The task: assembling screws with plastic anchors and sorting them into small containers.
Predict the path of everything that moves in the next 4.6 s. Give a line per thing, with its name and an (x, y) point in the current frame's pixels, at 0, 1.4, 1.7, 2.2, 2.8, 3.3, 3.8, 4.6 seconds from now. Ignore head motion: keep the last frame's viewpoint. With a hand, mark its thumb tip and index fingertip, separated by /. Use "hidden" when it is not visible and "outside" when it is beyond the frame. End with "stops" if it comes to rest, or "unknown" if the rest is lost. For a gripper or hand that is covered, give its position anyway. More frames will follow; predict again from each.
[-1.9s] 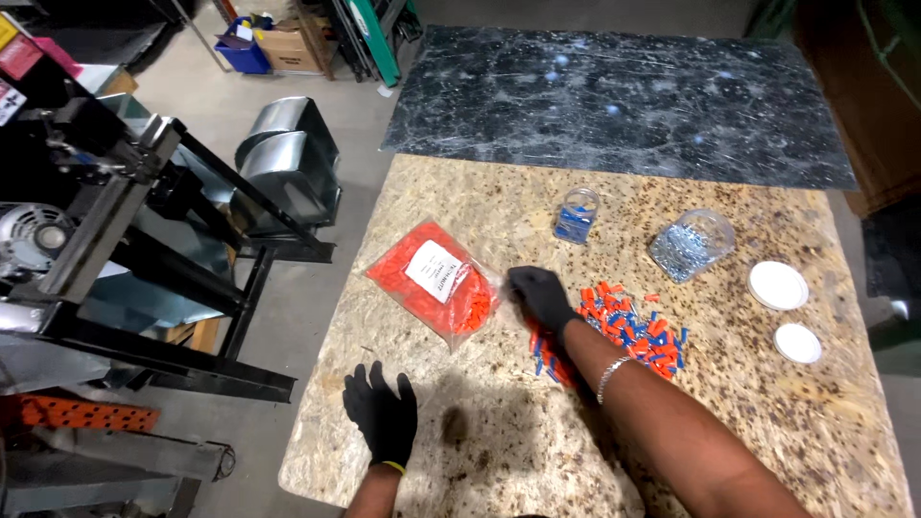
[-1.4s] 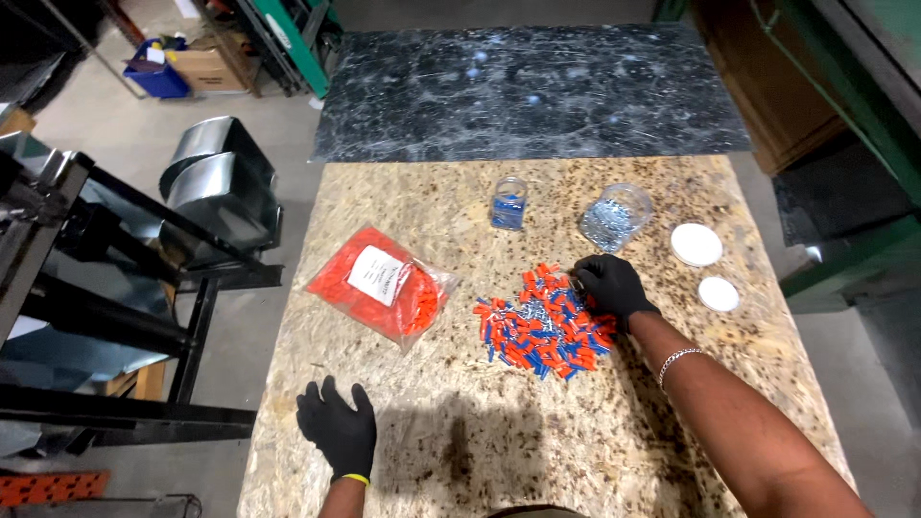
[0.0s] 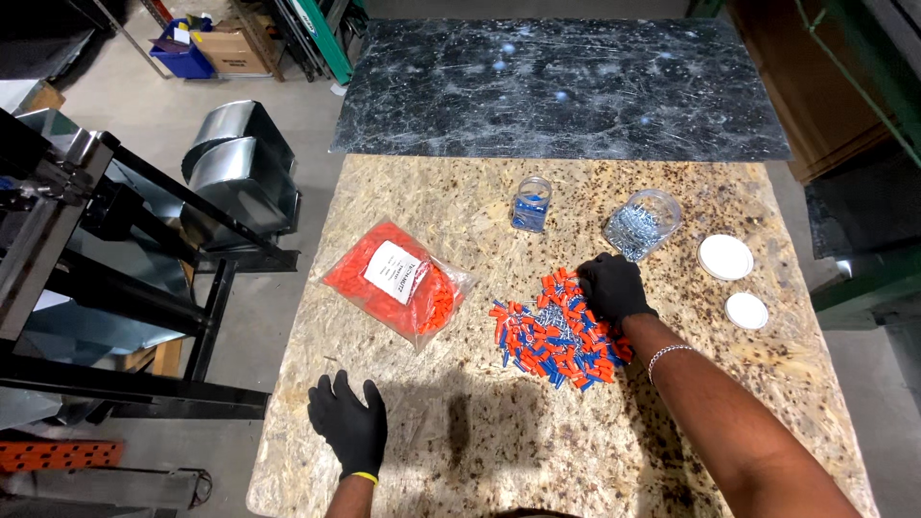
right hand: (582, 276)/(578, 270) (570, 289)/(577, 299) (569, 267)/(562, 270) (553, 186)/(550, 170) (605, 269)/(595, 269) (599, 301)/(601, 287) (600, 292)/(602, 302) (599, 271)/(586, 272)

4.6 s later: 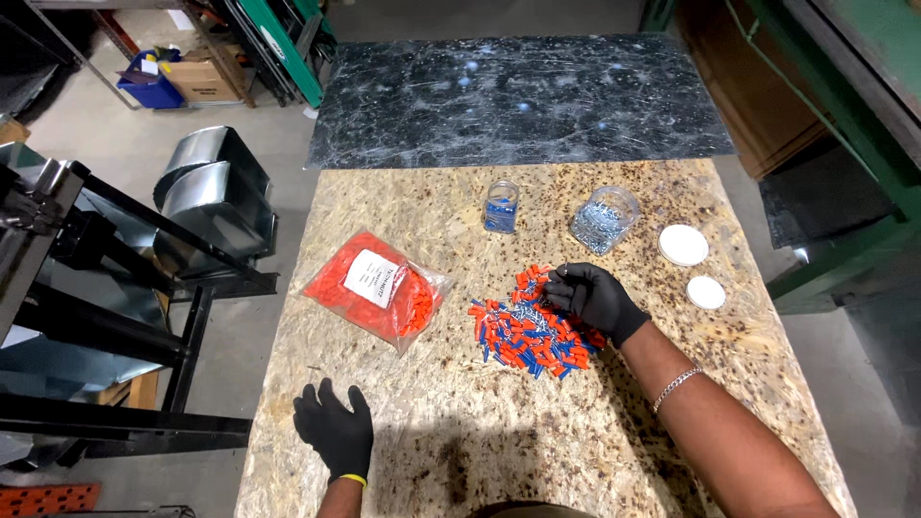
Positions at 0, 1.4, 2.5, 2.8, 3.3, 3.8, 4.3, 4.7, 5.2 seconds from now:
blue plastic anchor: hidden hidden hidden hidden (581, 266) (523, 196) hidden hidden hidden
right hand: (569, 267)/(557, 269) (582, 279)/(578, 288) (602, 313)/(608, 314) (605, 313)/(612, 314) (583, 269)/(561, 282) (530, 197)/(522, 213) (562, 217)/(563, 226) (597, 279)/(582, 286) (579, 265)/(564, 265)

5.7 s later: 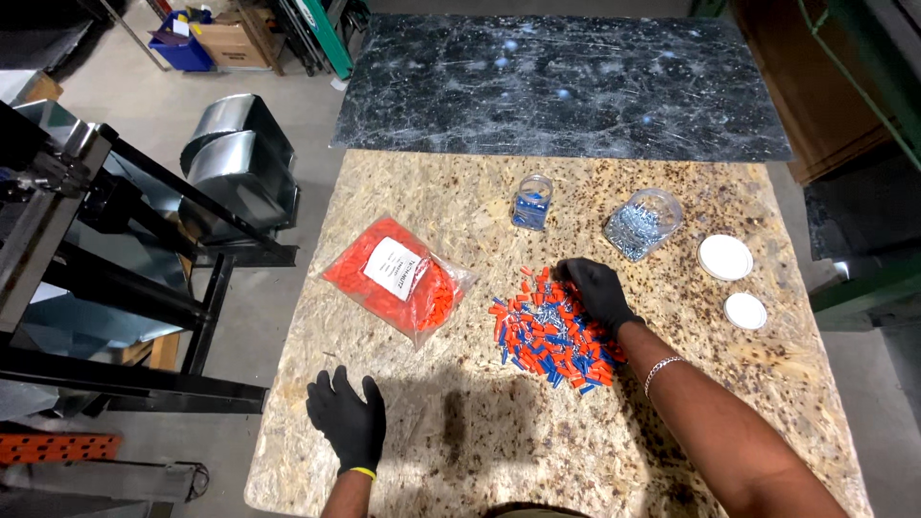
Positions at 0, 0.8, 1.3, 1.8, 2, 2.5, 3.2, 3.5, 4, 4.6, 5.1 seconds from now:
small silver screw: hidden hidden (563, 285) (669, 195) hidden hidden hidden hidden hidden hidden hidden
small silver screw: hidden hidden hidden hidden hidden hidden hidden (555, 269) (588, 270) (591, 259) hidden
right hand: (573, 260)/(556, 276) (547, 310)/(546, 309) (569, 291)/(557, 285) (668, 198)/(664, 187) (661, 196)/(656, 188) (542, 274)/(551, 284) (536, 280)/(537, 276) (554, 259)/(560, 272) (591, 264)/(590, 256) (596, 255)/(592, 252) (668, 214)/(653, 192)

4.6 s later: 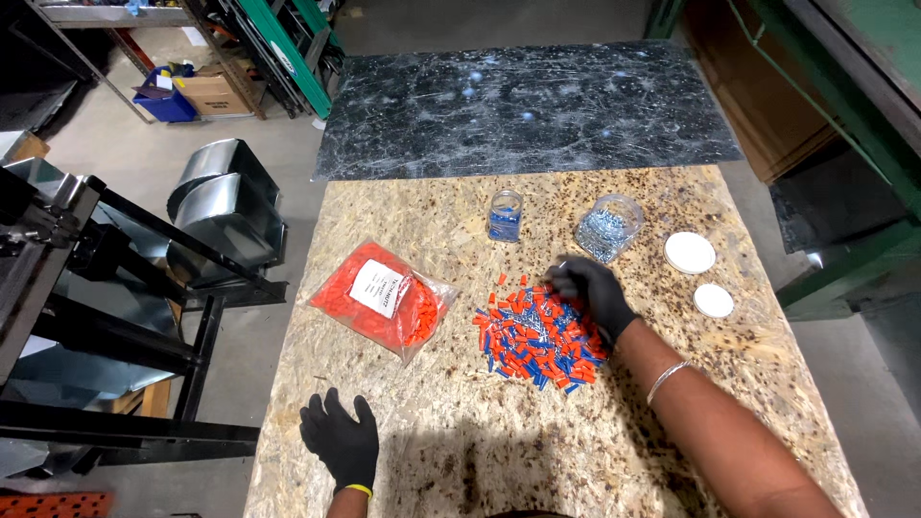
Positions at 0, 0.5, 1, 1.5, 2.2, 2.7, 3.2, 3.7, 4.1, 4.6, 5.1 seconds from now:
right hand: (567, 263)/(563, 259) (630, 219)/(615, 200) (534, 298)/(546, 315) (522, 313)/(512, 312) (559, 293)/(550, 285) (613, 226)/(609, 230) (614, 232)/(606, 222) (527, 310)/(521, 303) (528, 314)/(518, 312) (535, 311)/(530, 314) (540, 297)/(538, 302)

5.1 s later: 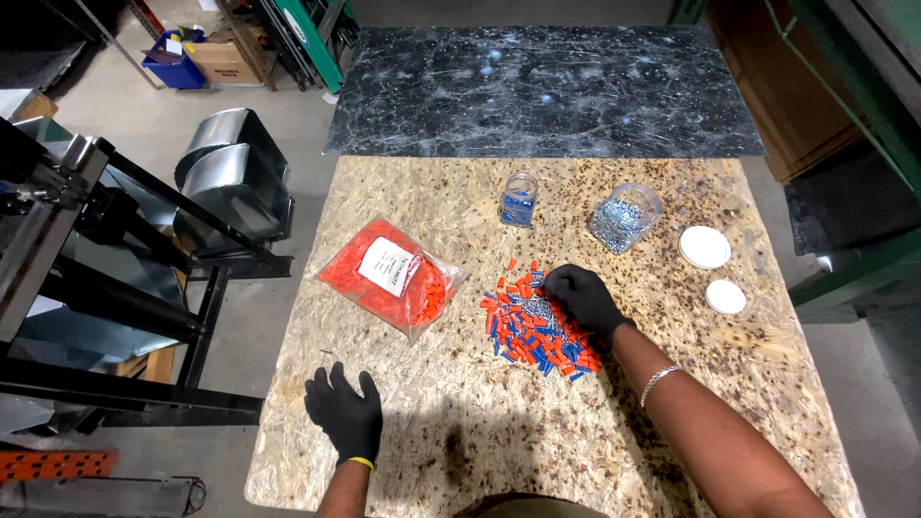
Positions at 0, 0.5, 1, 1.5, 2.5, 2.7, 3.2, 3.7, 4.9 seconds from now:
right hand: (550, 285)/(548, 290) (546, 233)/(536, 228) (550, 186)/(547, 174) (599, 283)/(593, 279) (595, 285)/(584, 277) (586, 274)/(579, 268) (535, 177)/(533, 173) (561, 210)/(560, 205) (572, 304)/(571, 293)

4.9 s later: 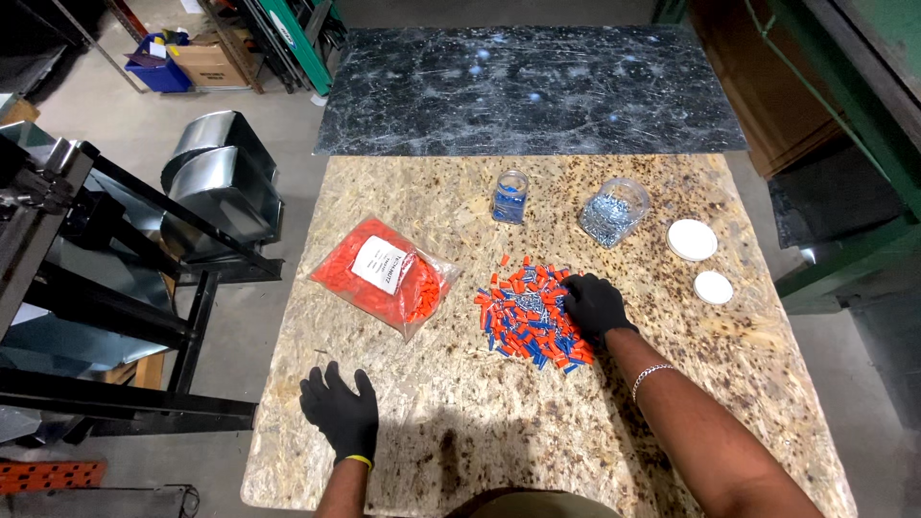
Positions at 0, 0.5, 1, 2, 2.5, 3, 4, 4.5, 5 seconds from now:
blue plastic anchor: hidden (571, 286) (557, 229) hidden hidden hidden hidden hidden hidden
right hand: (565, 297)/(564, 286) (581, 282)/(570, 278) (556, 227)/(551, 229) (541, 252)/(540, 257) (530, 300)/(525, 297) (542, 289)/(546, 295) (643, 193)/(622, 215) (561, 257)/(562, 257) (543, 307)/(533, 303)

